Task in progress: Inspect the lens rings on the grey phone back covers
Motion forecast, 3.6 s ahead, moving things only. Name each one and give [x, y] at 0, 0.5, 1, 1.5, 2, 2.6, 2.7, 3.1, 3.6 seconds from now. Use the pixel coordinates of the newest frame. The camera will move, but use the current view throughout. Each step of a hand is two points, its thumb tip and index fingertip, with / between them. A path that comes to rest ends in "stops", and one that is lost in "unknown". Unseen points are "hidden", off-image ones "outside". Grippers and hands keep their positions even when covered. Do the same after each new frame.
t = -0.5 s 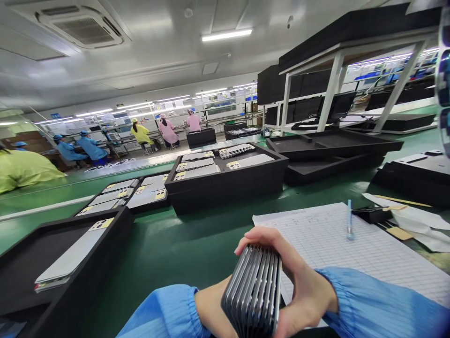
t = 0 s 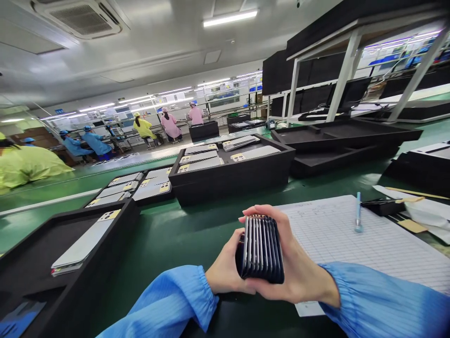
stack of grey phone back covers: [261, 248] [253, 243] [257, 266] [256, 267] [250, 268] [245, 259] [246, 259] [248, 260] [252, 271]
right hand: [253, 284]/[257, 210] [274, 279]/[255, 203] [271, 247]/[250, 220] [268, 242]/[250, 222] [260, 226]/[249, 215] [258, 255]/[245, 250] [258, 255]/[245, 250] [267, 260]/[254, 252] [253, 222]/[242, 214]

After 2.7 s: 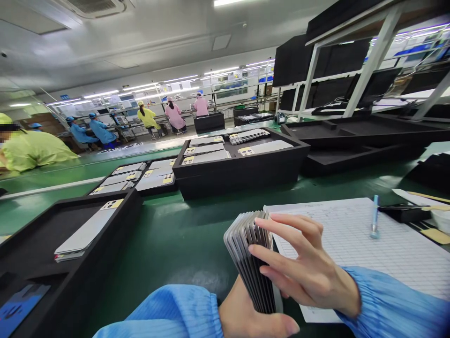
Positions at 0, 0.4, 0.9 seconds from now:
stack of grey phone back covers: [253, 261] [255, 263] [259, 273]
left hand: outside/[295, 296] [302, 337]/[293, 291] [276, 304]/[286, 279]
right hand: [268, 260]/[254, 253] [278, 266]/[264, 257] [261, 222]/[250, 213]

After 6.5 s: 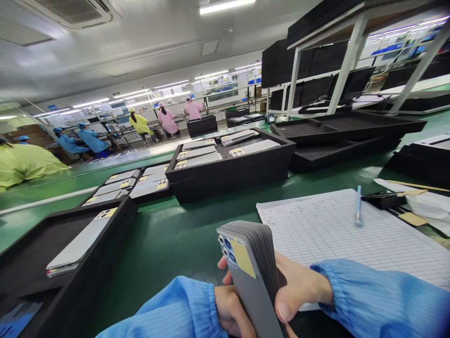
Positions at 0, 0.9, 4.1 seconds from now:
stack of grey phone back covers: [253, 280] [256, 269] [265, 267]
left hand: [272, 327]/outside [243, 255]/[263, 263] outside

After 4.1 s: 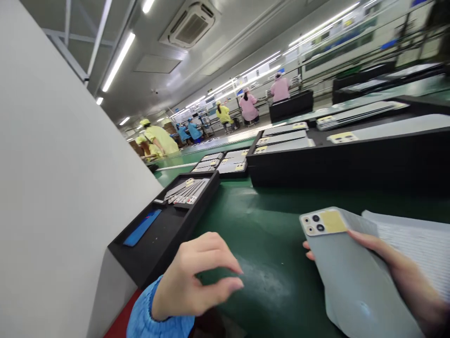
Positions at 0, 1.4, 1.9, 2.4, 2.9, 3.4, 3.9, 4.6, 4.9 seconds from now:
stack of grey phone back covers: [355, 277] [340, 286] [334, 273] [332, 271] [331, 274] [331, 271] [333, 267] [319, 257] [327, 258]
left hand: [239, 276]/[244, 275] [328, 213]/[334, 236] [311, 196]/[323, 220] [314, 195]/[339, 222] [307, 195]/[322, 226] [299, 192]/[311, 218] [308, 192]/[313, 218] [314, 186]/[327, 203] [326, 242]/[366, 242]
right hand: [341, 232]/[315, 243] [321, 255]/[306, 248] [334, 307]/[307, 268] [332, 303]/[307, 273] [331, 310]/[305, 275] [347, 253]/[306, 261] [338, 262]/[307, 261] [334, 278]/[311, 239] [342, 278]/[313, 237]

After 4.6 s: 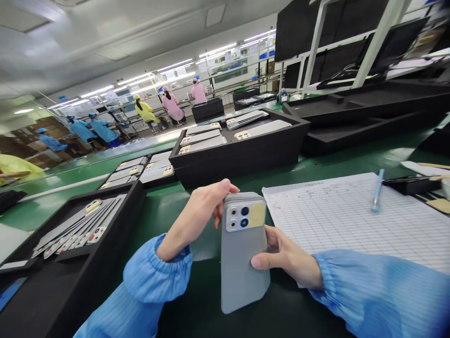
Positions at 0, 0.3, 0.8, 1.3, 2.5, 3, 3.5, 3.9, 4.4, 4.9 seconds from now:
stack of grey phone back covers: [244, 252] [249, 249] [235, 261] [250, 270] [252, 273] stops
left hand: [229, 184]/[242, 195] [245, 240]/[268, 220] [225, 254]/[256, 250] [251, 291]/[267, 259] [251, 302]/[270, 264] [244, 289]/[265, 261] [245, 290]/[266, 257] [246, 293]/[268, 265] [245, 276]/[266, 259] [249, 268]/[259, 253]
right hand: [256, 265]/[237, 232] [261, 263]/[237, 230] [241, 263]/[261, 288] [258, 233]/[264, 233] [258, 240]/[251, 237] [262, 256]/[256, 261] [262, 264]/[257, 266] [267, 254]/[245, 232] [264, 259]/[250, 253] [264, 258]/[248, 260]

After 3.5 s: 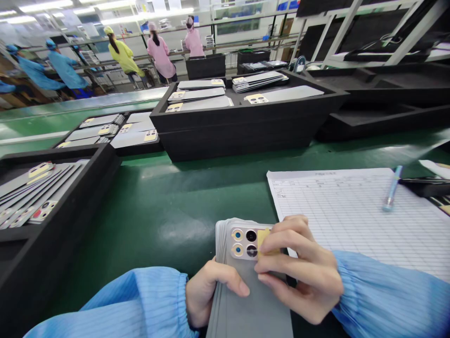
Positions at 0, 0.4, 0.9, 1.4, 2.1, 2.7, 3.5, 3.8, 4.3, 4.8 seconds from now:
stack of grey phone back covers: [249, 282] [251, 282] [250, 282] [251, 282] [252, 282] [251, 284] [257, 286] [258, 289] [250, 282] [250, 281]
left hand: [242, 297]/[269, 256] [243, 299]/[270, 265] [245, 285]/[268, 259] [251, 273]/[263, 254] [250, 267]/[262, 253] [250, 268]/[262, 255] [263, 295]/[271, 257] [268, 297]/[276, 266] [245, 263]/[257, 255] [243, 252]/[258, 252]
right hand: [268, 270]/[264, 274] [285, 268]/[253, 232] [273, 265]/[255, 258] [275, 266]/[253, 267] [271, 244]/[251, 215] [274, 252]/[250, 242] [267, 255]/[254, 239] [262, 239]/[259, 240] [262, 261]/[254, 250] [257, 247]/[252, 247]

